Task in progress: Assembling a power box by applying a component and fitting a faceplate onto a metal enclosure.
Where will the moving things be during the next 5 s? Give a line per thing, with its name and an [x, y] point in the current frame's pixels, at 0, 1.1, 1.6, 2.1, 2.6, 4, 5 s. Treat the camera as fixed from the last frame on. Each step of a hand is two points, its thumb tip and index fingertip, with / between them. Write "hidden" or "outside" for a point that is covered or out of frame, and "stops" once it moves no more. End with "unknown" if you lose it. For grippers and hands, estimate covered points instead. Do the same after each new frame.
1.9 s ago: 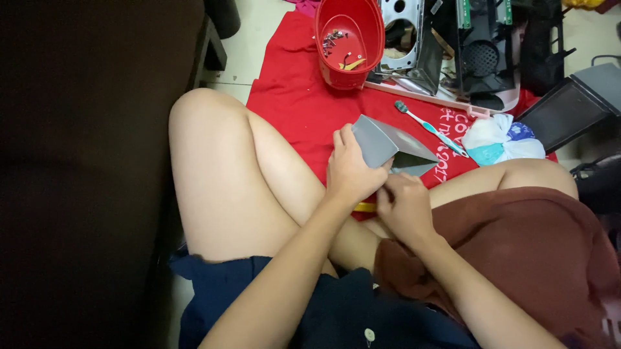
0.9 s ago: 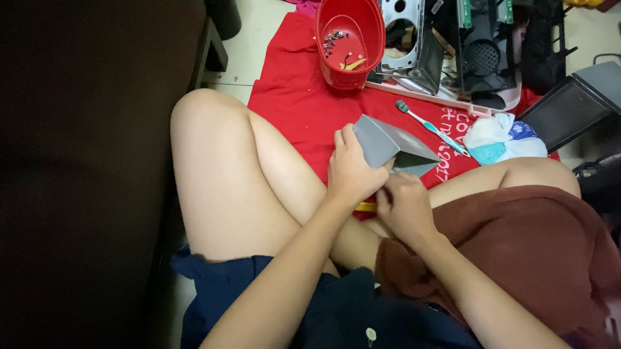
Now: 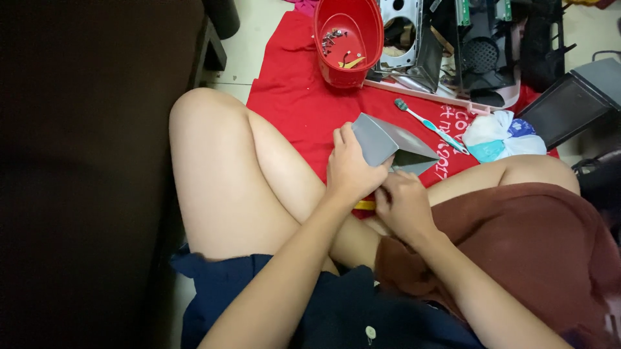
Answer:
small yellow sandpaper piece: hidden hidden hidden hidden [389, 153] [384, 160] [367, 161]
left hand: [390, 161]/[355, 130] [390, 161]/[354, 129] [390, 160]/[354, 128] [392, 161]/[355, 128] [386, 137]/[348, 136] [377, 121]/[354, 136] [369, 123]/[346, 137]
right hand: [378, 189]/[378, 195] [376, 187]/[378, 194] [381, 181]/[381, 186] [392, 172]/[393, 173] [394, 164]/[393, 161] [383, 165]/[381, 161] [372, 173]/[372, 158]

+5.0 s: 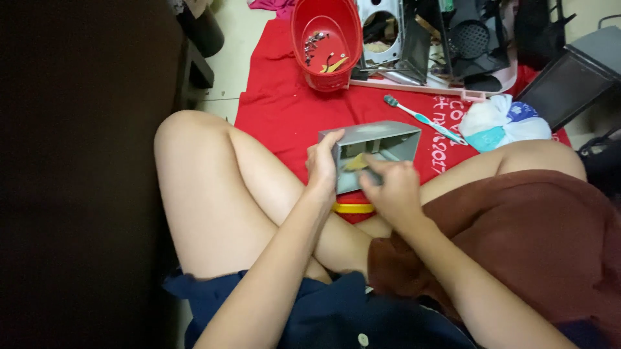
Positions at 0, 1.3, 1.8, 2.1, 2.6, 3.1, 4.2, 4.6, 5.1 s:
small yellow sandpaper piece: [357, 163] [373, 170] [379, 169] [377, 167] [372, 169] [373, 165] [366, 168] [368, 167] [362, 168]
right hand: [363, 175]/[363, 159] [360, 180]/[376, 168] [369, 172]/[382, 178] [366, 169]/[379, 167] [374, 166]/[378, 169] [375, 173]/[377, 172] [366, 183]/[366, 173] [368, 183]/[367, 169] [368, 183]/[361, 173]

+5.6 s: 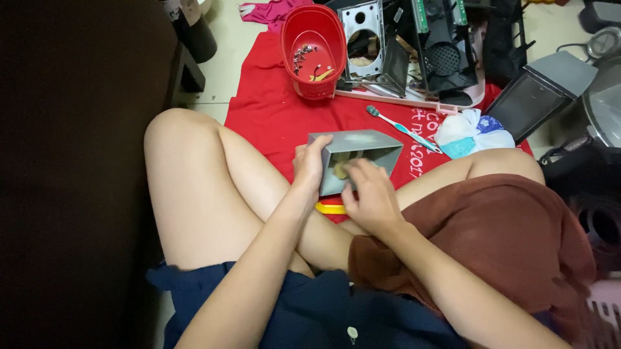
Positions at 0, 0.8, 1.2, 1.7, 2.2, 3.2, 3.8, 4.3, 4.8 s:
right hand: [347, 186]/[341, 169] [359, 180]/[357, 156] [351, 185]/[343, 157] [354, 186]/[344, 156] [358, 186]/[354, 155] [346, 193]/[336, 166] [356, 183]/[358, 157] [343, 193]/[329, 169] [362, 180]/[357, 155]

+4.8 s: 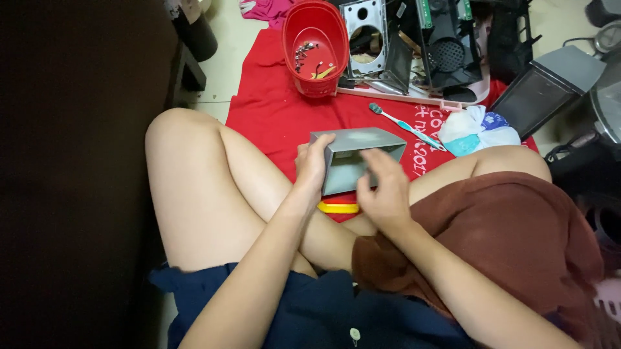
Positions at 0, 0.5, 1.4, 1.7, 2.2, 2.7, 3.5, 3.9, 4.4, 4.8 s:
gray box enclosure: [356, 158] [357, 158] [358, 159] [360, 160] [377, 154] [327, 128] [288, 86] [325, 140] [312, 152] [325, 159]
small yellow sandpaper piece: hidden hidden [342, 162] [336, 163] [433, 127] [416, 140] [396, 156] [346, 137] [334, 135] [337, 162]
left hand: [337, 132]/[321, 143] [337, 134]/[322, 144] [338, 132]/[324, 143] [336, 124]/[339, 144] [377, 139]/[347, 144] [327, 129]/[304, 96] [282, 83]/[280, 35] [317, 142]/[311, 101] [305, 156]/[309, 111] [314, 162]/[324, 111]
right hand: [366, 178]/[362, 152] [363, 179]/[359, 155] [354, 182]/[343, 161] [353, 185]/[336, 164] [430, 124]/[448, 108] [414, 137]/[427, 133] [394, 152]/[402, 150] [344, 133]/[355, 121] [323, 132]/[336, 123] [332, 155]/[353, 126]

